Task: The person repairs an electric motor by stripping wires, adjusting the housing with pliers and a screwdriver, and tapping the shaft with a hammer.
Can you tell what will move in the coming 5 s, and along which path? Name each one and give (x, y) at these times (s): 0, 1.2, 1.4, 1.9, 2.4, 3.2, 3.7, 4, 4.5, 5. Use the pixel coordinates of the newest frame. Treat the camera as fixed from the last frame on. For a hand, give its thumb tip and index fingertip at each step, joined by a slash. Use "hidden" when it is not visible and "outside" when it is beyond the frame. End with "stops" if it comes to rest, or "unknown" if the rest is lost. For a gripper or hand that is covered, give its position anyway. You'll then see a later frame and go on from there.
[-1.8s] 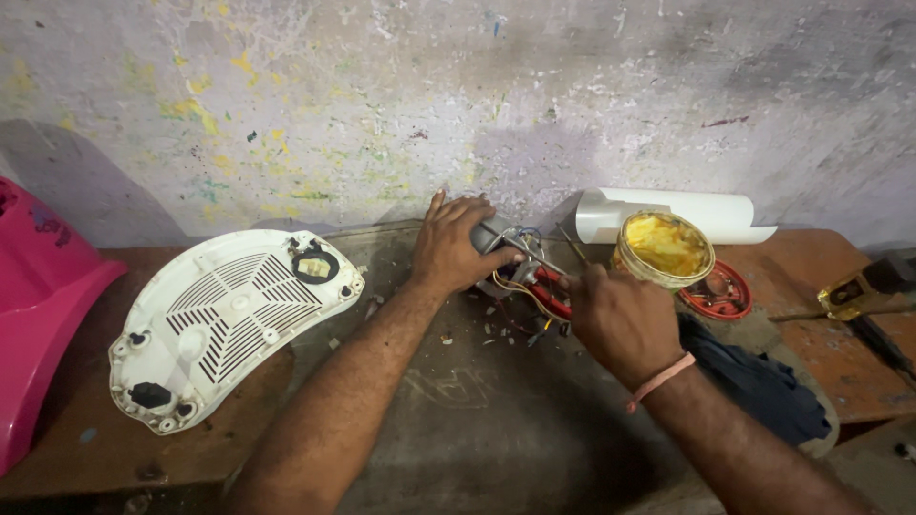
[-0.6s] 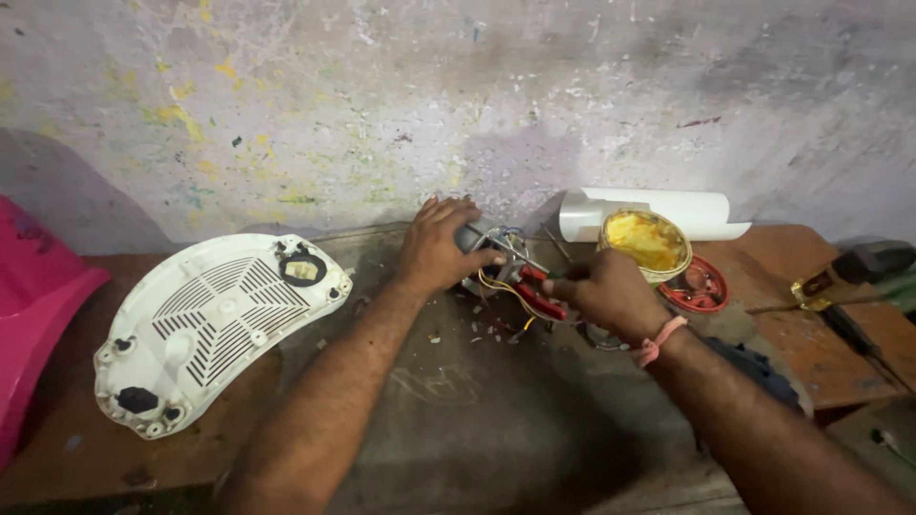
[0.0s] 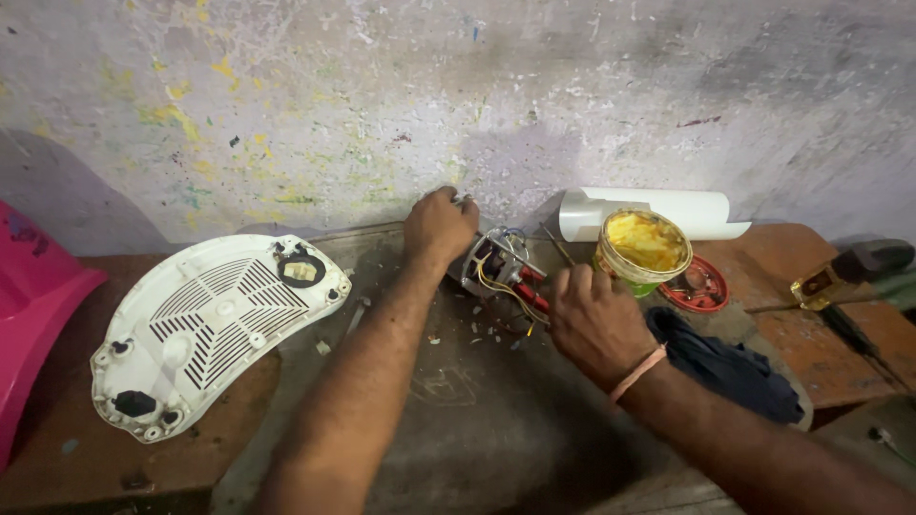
grey metal electric motor: (484, 257) (481, 260) (481, 260) (482, 260) (480, 257) (473, 254) (467, 247) (466, 245) (473, 249) (473, 253)
green-handled screwdriver: (547, 278) (543, 277) (544, 277) (548, 278) (553, 287) (520, 238) (478, 246) (461, 274) (476, 274) (561, 287)
left hand: (469, 200)/(453, 191) (467, 208)/(462, 197) (468, 206)/(463, 197) (468, 205)/(463, 197) (465, 200)/(462, 197) (461, 201)/(457, 196) (439, 199)/(441, 196) (442, 203)/(433, 194) (461, 201)/(455, 203) (458, 203)/(452, 202)
right hand: (559, 304)/(574, 292) (556, 288)/(567, 285) (552, 287)/(565, 287) (540, 287)/(567, 293) (544, 293)/(570, 290) (495, 274)/(512, 251) (477, 283)/(494, 234) (483, 289)/(486, 242) (489, 297)/(498, 245) (567, 313)/(575, 286)

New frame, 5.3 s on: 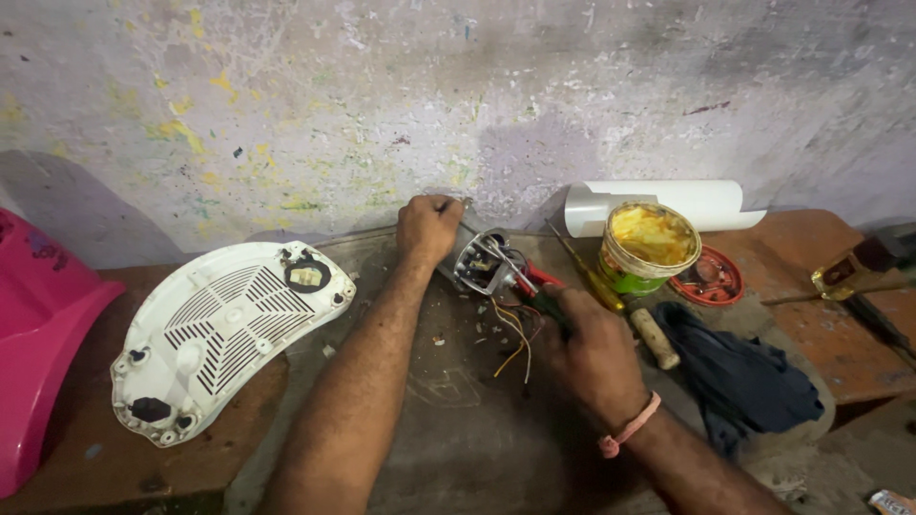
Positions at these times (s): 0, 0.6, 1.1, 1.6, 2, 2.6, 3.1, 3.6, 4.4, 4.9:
green-handled screwdriver: (535, 290) (531, 283) (530, 280) (534, 282) (532, 280) (533, 284) (539, 282) (536, 282) (535, 286) (585, 280)
right hand: (546, 322)/(551, 293) (541, 312)/(545, 288) (542, 310)/(536, 284) (540, 303)/(557, 301) (539, 298)/(560, 299) (529, 292)/(549, 306) (544, 297)/(563, 293) (542, 300)/(559, 298) (536, 304)/(559, 299) (575, 301)/(594, 287)

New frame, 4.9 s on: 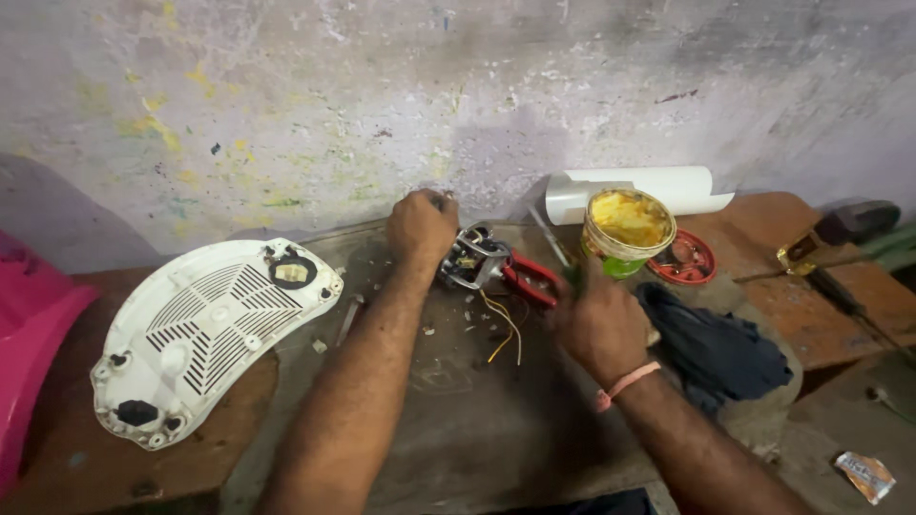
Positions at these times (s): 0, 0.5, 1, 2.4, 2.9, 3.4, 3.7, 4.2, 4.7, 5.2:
grey metal electric motor: (462, 249) (456, 248) (446, 246) (451, 244) (450, 243) (455, 242) (459, 244) (457, 246) (453, 244) (451, 220)
small wooden-handled hammer: hidden hidden hidden hidden hidden hidden (439, 348) (537, 224) (523, 239) (533, 223)
left hand: (452, 198)/(439, 201) (440, 192)/(424, 178) (416, 334)/(407, 307) unknown
right hand: (560, 286)/(577, 271) (480, 265)/(500, 224) (481, 279)/(485, 247) (483, 281)/(493, 252) (481, 280)/(491, 251) (485, 277)/(502, 242) (474, 366)/(468, 300) (517, 238)/(513, 228) (514, 253)/(501, 244) (520, 236)/(516, 227)

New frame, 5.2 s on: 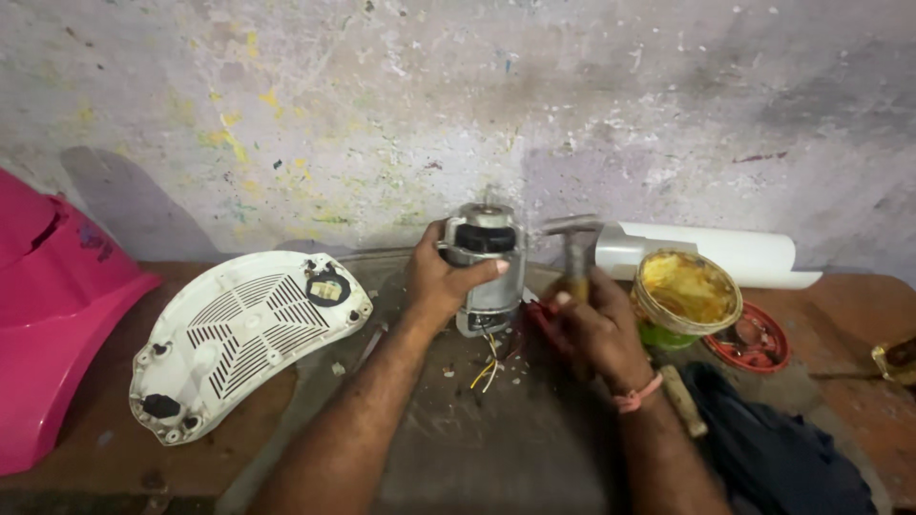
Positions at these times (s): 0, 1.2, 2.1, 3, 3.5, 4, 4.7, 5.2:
grey metal electric motor: (487, 267) (482, 271) (494, 272) (498, 267) (503, 274) (503, 276) (489, 279) (492, 288)
small wooden-handled hammer: (575, 283) (570, 291) (566, 289) (579, 289) (602, 276) (614, 250) (589, 331) hidden
left hand: (502, 264)/(472, 224) (506, 288)/(470, 222) (504, 294)/(487, 228) (506, 307)/(489, 228) (515, 316)/(499, 238) (518, 321)/(503, 242) (510, 304)/(474, 243) (514, 307)/(480, 253)
right hand: (559, 295)/(556, 284) (559, 291)/(570, 284) (551, 289)/(541, 274) (574, 282)/(557, 277) (586, 279)/(584, 241) (600, 257)/(602, 209) (576, 345)/(565, 312) (503, 273)/(540, 268)

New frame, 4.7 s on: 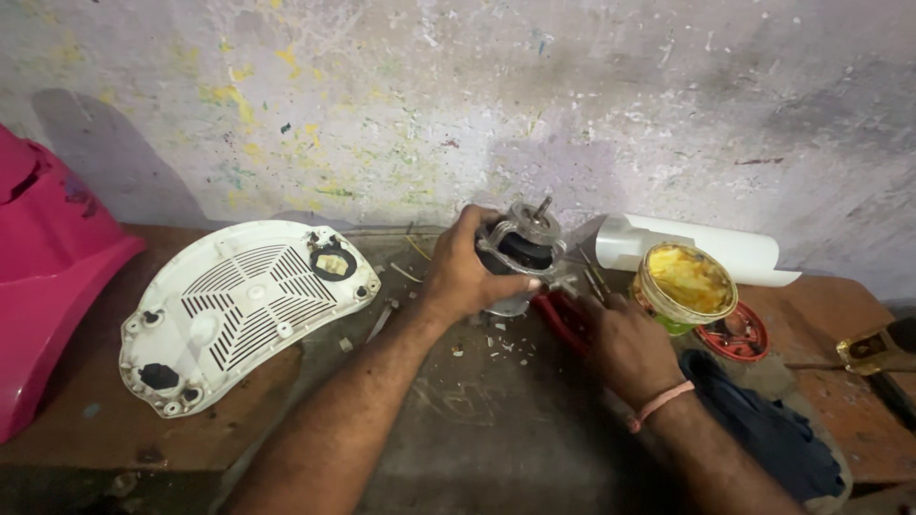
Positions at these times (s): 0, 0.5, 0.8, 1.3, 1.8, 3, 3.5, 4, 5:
small wooden-handled hammer: (601, 315) hidden hidden hidden hidden hidden (613, 334) (608, 315) (575, 280)
right hand: (587, 328)/(577, 295) (528, 253)/(559, 249) (529, 258)/(557, 262) (533, 258)/(549, 259) (523, 256)/(564, 235) (556, 264)/(570, 241) (596, 363)/(613, 317) (606, 340)/(623, 342) (592, 324)/(582, 261)

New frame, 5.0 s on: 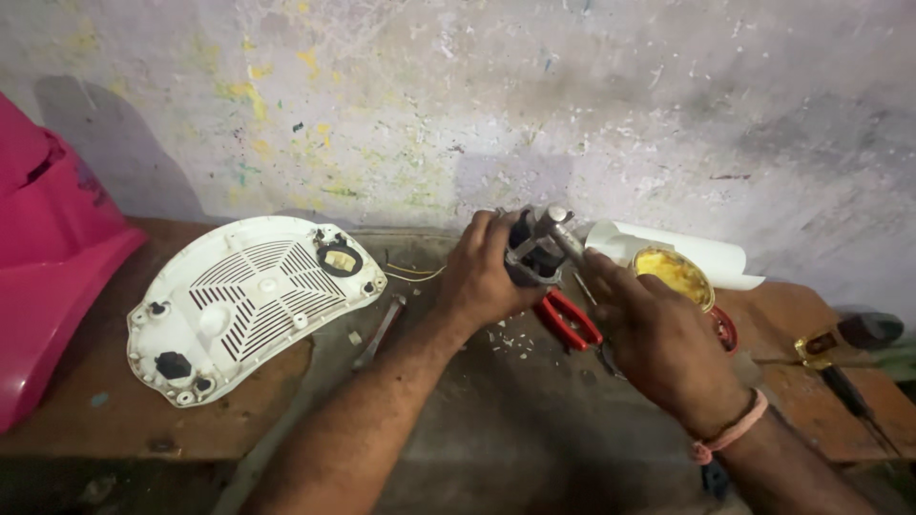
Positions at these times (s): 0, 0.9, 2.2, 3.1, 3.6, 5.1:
grey metal electric motor: (528, 252) (516, 266) stops
small wooden-handled hammer: (588, 269) (599, 319) hidden hidden hidden (593, 320)
left hand: (551, 286)/(519, 212) (531, 276)/(497, 222) (536, 287)/(488, 199) (537, 283)/(489, 199) (533, 279)/(483, 198) (534, 293)/(505, 224)
right hand: (603, 308)/(595, 252) (594, 343)/(589, 300) (550, 264)/(568, 237) (555, 264)/(567, 245) (554, 260)/(562, 247) (591, 330)/(604, 320)

